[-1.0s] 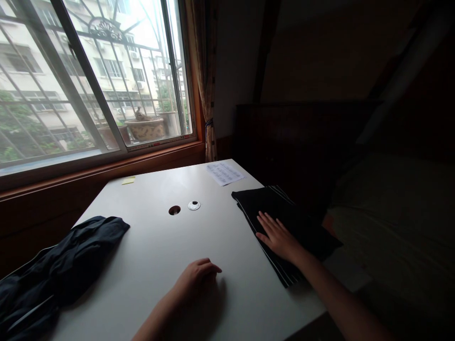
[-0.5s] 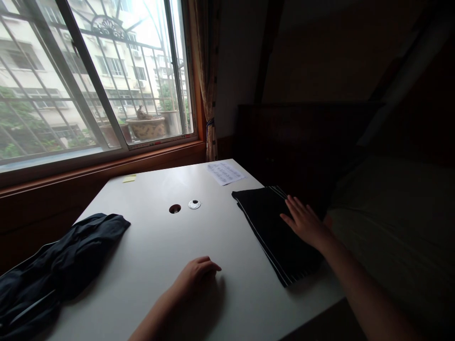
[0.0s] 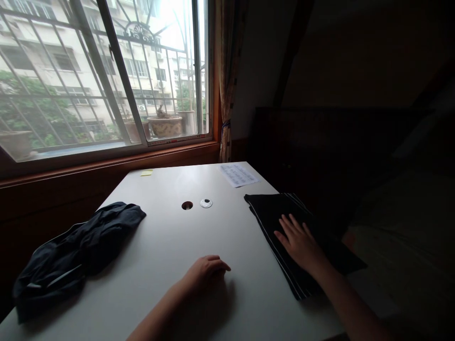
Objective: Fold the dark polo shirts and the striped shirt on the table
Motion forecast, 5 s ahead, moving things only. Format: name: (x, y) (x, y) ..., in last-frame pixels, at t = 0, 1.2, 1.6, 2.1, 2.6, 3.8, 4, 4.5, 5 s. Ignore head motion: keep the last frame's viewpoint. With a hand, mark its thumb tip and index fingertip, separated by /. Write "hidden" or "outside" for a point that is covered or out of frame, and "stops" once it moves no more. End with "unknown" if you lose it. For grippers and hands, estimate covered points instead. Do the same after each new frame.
dark gray polo shirt with white trim: (75, 252) (81, 252) (84, 257) (155, 258) (151, 262) (175, 254) (199, 257) (211, 281) (205, 277)
left hand: (221, 272)/(230, 274) (76, 245)/(76, 243) (136, 215)/(136, 213) (208, 289)/(218, 277) (118, 315)/(136, 289) (142, 205)/(149, 199) (158, 200)/(160, 197) (221, 207)/(219, 207) (193, 240)/(200, 231)
right hand: (277, 233)/(279, 219) (251, 246)/(250, 233) (251, 247)/(249, 234) (252, 248)/(246, 234) (217, 286)/(207, 275) (228, 235)/(219, 233) (260, 225)/(251, 217) (229, 276)/(212, 275) (226, 269)/(222, 272)

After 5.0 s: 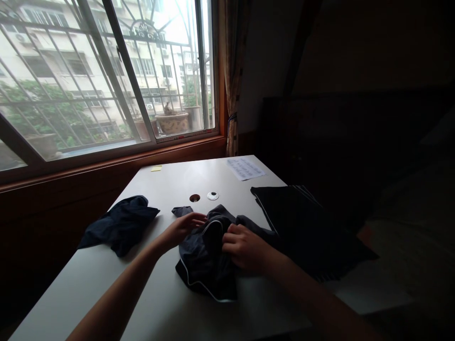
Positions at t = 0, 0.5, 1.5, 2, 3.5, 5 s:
dark gray polo shirt with white trim: (210, 258) (231, 240) (222, 232) (211, 259) (203, 253) (206, 259)
left hand: (199, 227)/(206, 219) (200, 255)/(205, 235) (161, 213)/(163, 212) (160, 257)/(162, 250) (142, 182)/(146, 175) (186, 200)/(184, 206)
right hand: (231, 254)/(227, 257) (236, 202)/(241, 210) (252, 194)/(258, 202) (249, 247)/(246, 239) (247, 169)/(253, 166) (217, 194)/(219, 190)

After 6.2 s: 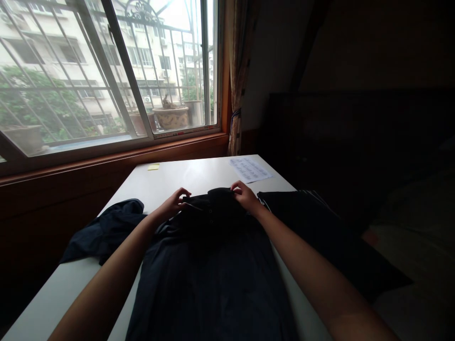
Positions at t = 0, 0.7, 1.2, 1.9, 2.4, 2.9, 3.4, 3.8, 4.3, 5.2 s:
dark gray polo shirt with white trim: (210, 279) (211, 279) (211, 281) (211, 284) (211, 288) (211, 290) stops
left hand: (190, 204)/(189, 198) (190, 199)/(189, 191) (187, 195)/(186, 190) (186, 210)/(185, 207) (182, 220)/(182, 217) (181, 220)/(180, 217) (180, 221)/(179, 218) (183, 226)/(182, 222) (189, 213)/(187, 215) (187, 206)/(186, 214)
right hand: (231, 195)/(232, 191) (228, 208)/(223, 197) (231, 197)/(226, 196) (229, 216)/(226, 206) (230, 217)/(230, 214) (234, 211)/(233, 207) (233, 214)/(234, 210) (234, 210)/(234, 203) (231, 209)/(232, 206) (226, 224)/(223, 213)

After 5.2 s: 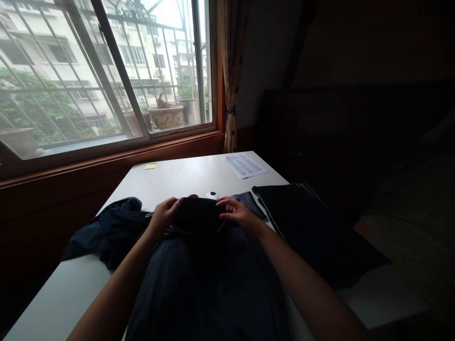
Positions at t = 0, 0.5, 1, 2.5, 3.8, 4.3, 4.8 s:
dark gray polo shirt with white trim: (206, 279) (206, 280) (207, 277) (207, 266) (210, 261) (209, 259) (210, 252)
left hand: (183, 201)/(182, 208) (183, 205)/(184, 206) (186, 219)/(189, 203) (155, 199)/(153, 200) (185, 194)/(182, 196) (182, 196)/(180, 195) (183, 189)/(184, 189)
right hand: (220, 216)/(217, 206) (222, 213)/(219, 214) (221, 202)/(223, 200) (245, 184)/(250, 184) (220, 191)/(221, 190) (220, 193)/(220, 192) (217, 185)/(216, 185)

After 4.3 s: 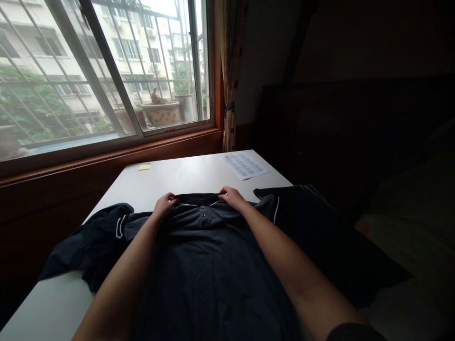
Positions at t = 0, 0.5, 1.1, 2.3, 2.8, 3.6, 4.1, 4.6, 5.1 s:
left hand: (178, 200)/(176, 199) (180, 192)/(181, 192) (193, 216)/(195, 205) (151, 224)/(148, 224) (145, 202)/(146, 199) (185, 208)/(185, 200) (175, 205)/(175, 200) (184, 199)/(187, 195) (180, 196)/(180, 191)
right hand: (219, 197)/(220, 196) (216, 187)/(215, 187) (210, 206)/(209, 195) (230, 207)/(230, 200) (230, 206)/(229, 200) (214, 202)/(212, 197) (222, 195)/(221, 194) (215, 192)/(213, 191) (216, 190)/(214, 186)

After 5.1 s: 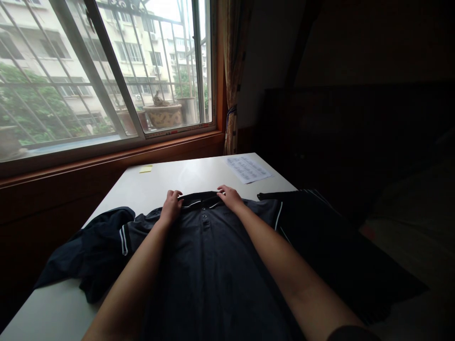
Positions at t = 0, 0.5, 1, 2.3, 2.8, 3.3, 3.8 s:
left hand: (182, 199)/(183, 195) (181, 203)/(182, 199) (185, 200)/(186, 191) (195, 212)/(193, 202) (209, 202)/(210, 198) (205, 207)/(206, 204) (208, 215)/(210, 213)
right hand: (219, 194)/(217, 190) (220, 194)/(218, 193) (218, 195)/(215, 190) (224, 209)/(220, 205) (223, 211)/(219, 211) (227, 202)/(223, 198) (221, 205)/(222, 204)

